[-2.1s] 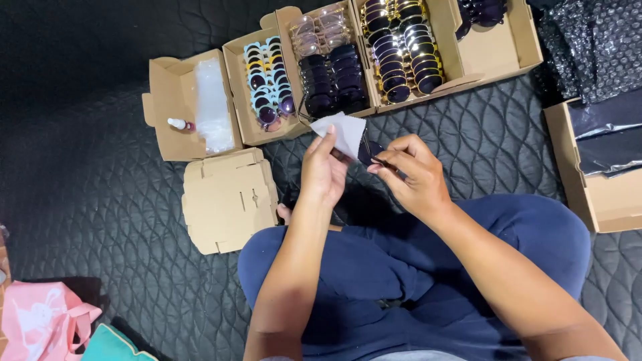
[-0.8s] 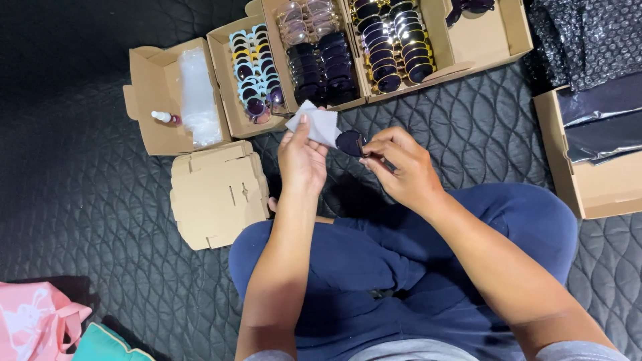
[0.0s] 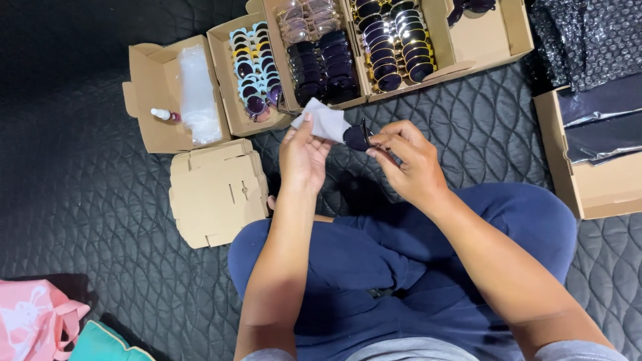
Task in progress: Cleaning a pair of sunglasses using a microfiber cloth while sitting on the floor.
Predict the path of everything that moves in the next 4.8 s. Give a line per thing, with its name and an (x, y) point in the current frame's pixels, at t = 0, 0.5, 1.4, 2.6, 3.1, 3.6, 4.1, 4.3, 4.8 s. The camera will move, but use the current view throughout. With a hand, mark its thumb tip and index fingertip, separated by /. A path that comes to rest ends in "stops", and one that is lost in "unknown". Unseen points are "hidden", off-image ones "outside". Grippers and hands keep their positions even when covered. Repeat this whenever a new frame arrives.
light gray microfiber cloth: (323, 120) (324, 124) (332, 125) (327, 120) (333, 119) (329, 121) (326, 122) (335, 128) (330, 123)
left hand: (308, 116)/(312, 116) (308, 114)/(314, 124) (322, 118)/(324, 122) (308, 113)/(312, 117) (319, 114)/(321, 115) (314, 116)/(316, 114) (309, 114)/(313, 113) (328, 118)/(327, 114) (318, 116)/(320, 112)

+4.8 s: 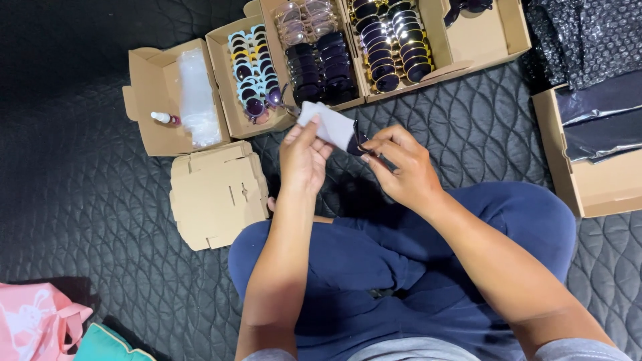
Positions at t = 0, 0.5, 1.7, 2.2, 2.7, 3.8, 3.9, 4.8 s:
left hand: (316, 117)/(318, 114) (308, 115)/(310, 114) (313, 116)/(317, 119) (318, 119)/(317, 119) (324, 119)/(321, 121) (320, 117)/(318, 117) (330, 119)/(328, 119) (327, 119)/(327, 121)

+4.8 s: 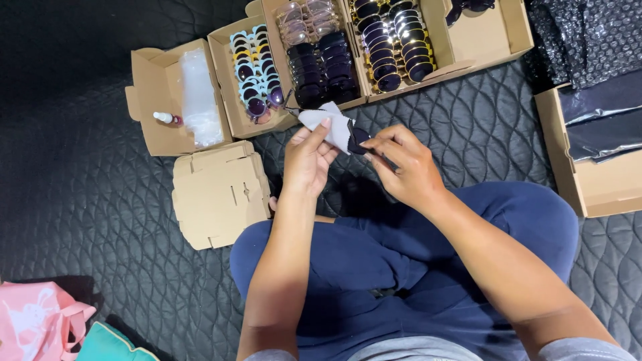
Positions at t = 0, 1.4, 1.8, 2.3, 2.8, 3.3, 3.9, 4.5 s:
left hand: (328, 118)/(328, 120) (332, 119)/(329, 119) (326, 121)/(321, 117) (323, 119)/(322, 119) (331, 119)/(328, 126) (320, 115)/(320, 122) (311, 115)/(315, 120) (315, 117)/(314, 126)

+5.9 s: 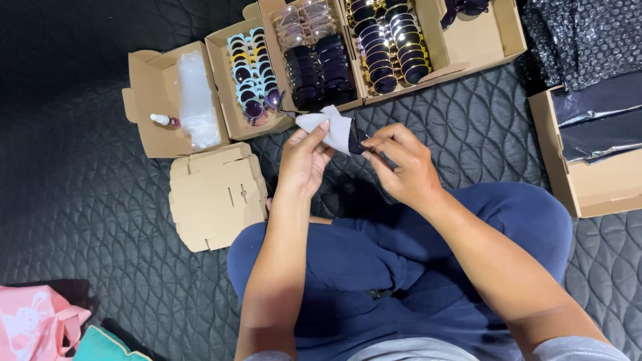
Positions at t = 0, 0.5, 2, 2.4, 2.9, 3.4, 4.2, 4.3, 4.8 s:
left hand: (328, 120)/(325, 123) (327, 120)/(325, 123) (308, 116)/(310, 119) (313, 118)/(313, 122) (311, 119)/(309, 126) (307, 118)/(308, 125) (313, 116)/(314, 122) (308, 117)/(310, 123) (308, 119)/(309, 125)

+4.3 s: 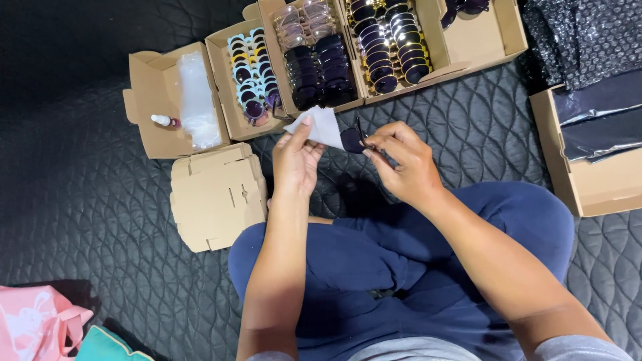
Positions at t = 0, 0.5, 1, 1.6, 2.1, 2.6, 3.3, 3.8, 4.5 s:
left hand: (308, 117)/(310, 124) (308, 119)/(309, 125) (311, 119)/(312, 122) (311, 119)/(311, 125) (310, 119)/(312, 127) (312, 119)/(314, 124) (325, 122)/(325, 124) (317, 121)/(319, 124) (319, 121)/(320, 126)

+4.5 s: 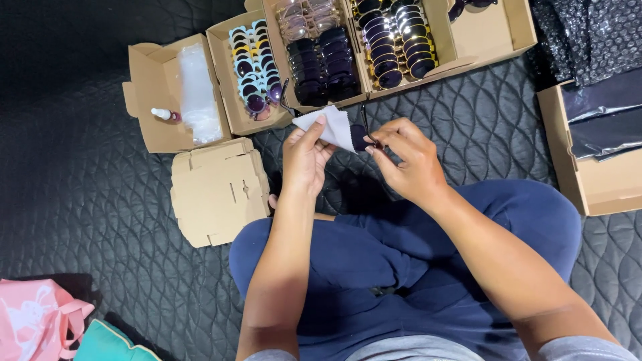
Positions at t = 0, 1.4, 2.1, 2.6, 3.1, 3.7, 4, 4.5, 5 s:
dark-lens sunglasses: (355, 136) (357, 138) (358, 135) (361, 128) (358, 127) (336, 121) (354, 123) (355, 127) (360, 128)
light gray microfiber cloth: (329, 125) (333, 126) (333, 123) (335, 123) (332, 122) (349, 128) (325, 118) (330, 121) (338, 125)
left hand: (323, 116)/(324, 121) (327, 117)/(328, 120) (330, 115)/(330, 120) (330, 117)/(328, 117) (321, 114)/(323, 119) (345, 124)/(346, 125) (312, 114)/(312, 115) (314, 116)/(314, 119) (331, 121)/(332, 122)
right hand: (371, 144)/(372, 140) (369, 146)/(367, 143) (371, 143)/(371, 141) (384, 130)/(379, 124) (382, 130)/(383, 125) (373, 133)/(375, 133) (386, 128)/(386, 127) (384, 132)/(384, 132) (377, 134)/(379, 129)

